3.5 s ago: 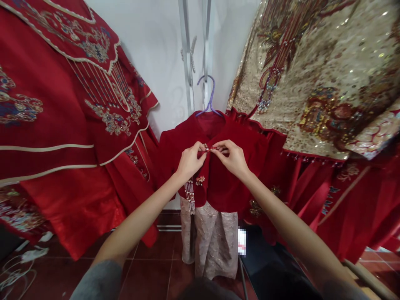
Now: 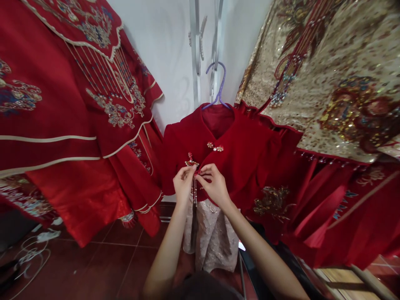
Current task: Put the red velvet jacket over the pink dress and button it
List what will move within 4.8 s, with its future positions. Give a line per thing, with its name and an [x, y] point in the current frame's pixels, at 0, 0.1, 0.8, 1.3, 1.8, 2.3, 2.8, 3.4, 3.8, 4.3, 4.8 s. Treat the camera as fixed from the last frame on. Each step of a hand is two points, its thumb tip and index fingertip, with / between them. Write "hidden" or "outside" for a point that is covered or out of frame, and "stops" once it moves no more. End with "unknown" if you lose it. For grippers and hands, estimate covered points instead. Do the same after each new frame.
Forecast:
left hand: [196, 168]/[194, 168] [194, 167]/[191, 166] [195, 165]/[191, 160] [195, 163]/[193, 160] [201, 187]/[200, 182] [203, 191]/[201, 178] [205, 189]/[188, 175] [203, 188]/[193, 180] [200, 189]/[197, 184] stops
right hand: [197, 175]/[202, 172] [197, 172]/[202, 169] [198, 160]/[196, 158] [199, 159]/[197, 155] [209, 184]/[208, 179] [214, 184]/[215, 182] [221, 184]/[222, 181] [214, 185]/[213, 183] [204, 185]/[203, 183] stops

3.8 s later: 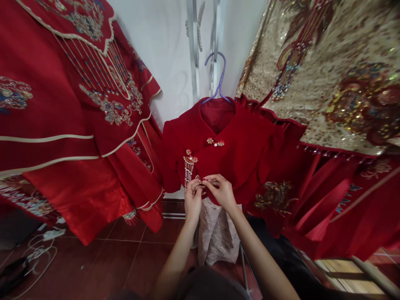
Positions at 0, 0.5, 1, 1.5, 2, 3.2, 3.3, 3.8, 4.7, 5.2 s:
left hand: [201, 185]/[198, 181] [203, 183]/[200, 181] [200, 185]/[200, 182] [195, 184]/[195, 182] [199, 188]/[201, 181] [202, 186]/[201, 185] [202, 187]/[201, 186] [189, 165]/[191, 162] [210, 152]/[209, 145] [217, 144]/[217, 142]
right hand: [205, 181]/[204, 179] [205, 179]/[204, 178] [204, 179]/[203, 178] [221, 184]/[220, 181] [207, 188]/[208, 179] [210, 186]/[208, 184] [209, 187]/[208, 185] [203, 193]/[207, 188] [207, 199]/[213, 192] [218, 202]/[223, 197]

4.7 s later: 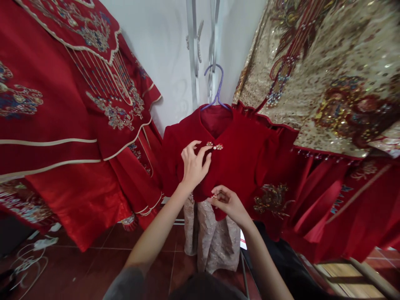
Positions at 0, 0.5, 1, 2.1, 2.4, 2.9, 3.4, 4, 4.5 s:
red velvet jacket: [217, 160] [220, 161] [220, 161] [216, 129] [214, 135] [186, 151] [152, 169] [173, 174] [154, 180]
pink dress: [214, 234] [214, 234] [214, 234] [214, 234] [214, 234] [212, 201] [213, 201] [219, 203] [212, 208]
left hand: [209, 156]/[209, 148] [217, 147]/[216, 145] [217, 148]/[215, 147] [172, 115]/[174, 112] [175, 121]/[170, 119] unknown
right hand: [207, 201]/[212, 194] [218, 204]/[223, 199] [217, 209]/[217, 199] [239, 122]/[256, 104] [242, 133]/[251, 133] [246, 125]/[248, 126] [246, 125]/[247, 125] [261, 125]/[259, 124] [274, 143]/[271, 146]

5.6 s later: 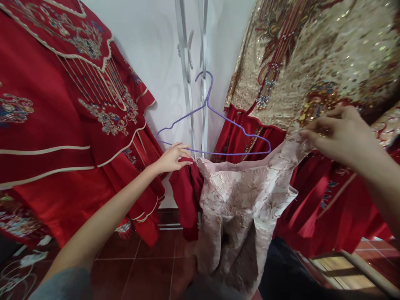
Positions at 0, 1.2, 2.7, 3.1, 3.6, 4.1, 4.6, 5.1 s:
red velvet jacket: [186, 196] [176, 189] hidden [153, 177] [158, 183] [168, 157] [191, 139] [202, 133]
pink dress: [236, 217] [226, 212] [216, 211] [216, 210] [215, 207] [212, 207] [211, 203] [211, 203]
left hand: [191, 164]/[193, 164] [179, 150]/[179, 150] unknown
right hand: [302, 133]/[302, 133] [250, 125]/[249, 126] [251, 122]/[250, 125] [253, 121]/[250, 122] [246, 123]/[247, 132] [247, 117]/[254, 133] [204, 138]/[204, 141] [237, 121]/[231, 115]

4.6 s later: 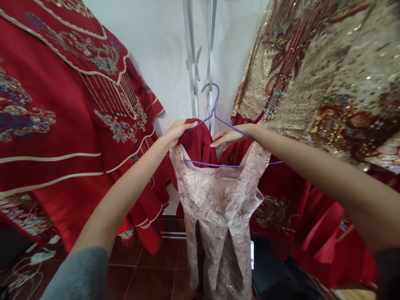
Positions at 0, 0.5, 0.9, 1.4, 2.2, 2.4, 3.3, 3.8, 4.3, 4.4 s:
red velvet jacket: [197, 148] [208, 142] [213, 146] [215, 148] [212, 150] [212, 152] [220, 163] [223, 164] [229, 174] [229, 173]
left hand: [199, 123]/[200, 126] [176, 124]/[176, 121] [173, 133]/[175, 132] [166, 142]/[168, 137] [171, 145]/[168, 140] [177, 143]/[175, 139] [196, 163]/[198, 155] [228, 218]/[229, 194] [261, 259]/[253, 254] [256, 260]/[252, 258]
right hand: [210, 148]/[209, 151] [244, 131]/[238, 125] [274, 141]/[278, 134] [299, 141]/[278, 133] [276, 144]/[276, 146] [237, 153]/[245, 158] [232, 208]/[225, 178] [262, 202]/[257, 195] [266, 160]/[251, 146] [268, 159]/[252, 145]

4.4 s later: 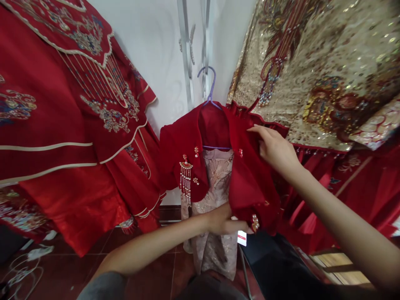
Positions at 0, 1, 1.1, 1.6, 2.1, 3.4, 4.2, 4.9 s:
red velvet jacket: [225, 158] [215, 160] [216, 160] [217, 158] [216, 160] [215, 159] [214, 156] [214, 154]
left hand: [251, 233]/[247, 232] [216, 165]/[220, 155] [216, 165]/[221, 156] [205, 154]/[198, 151] [214, 150]/[211, 148] [213, 152]/[212, 147] [206, 155]/[208, 152] [211, 155]/[219, 160]
right hand: [262, 144]/[247, 131] [223, 158]/[224, 149] [221, 159]/[224, 150] [220, 156]/[227, 145] [215, 150]/[219, 143] [214, 149]/[216, 144] [217, 178]/[219, 161] [215, 178]/[213, 167]

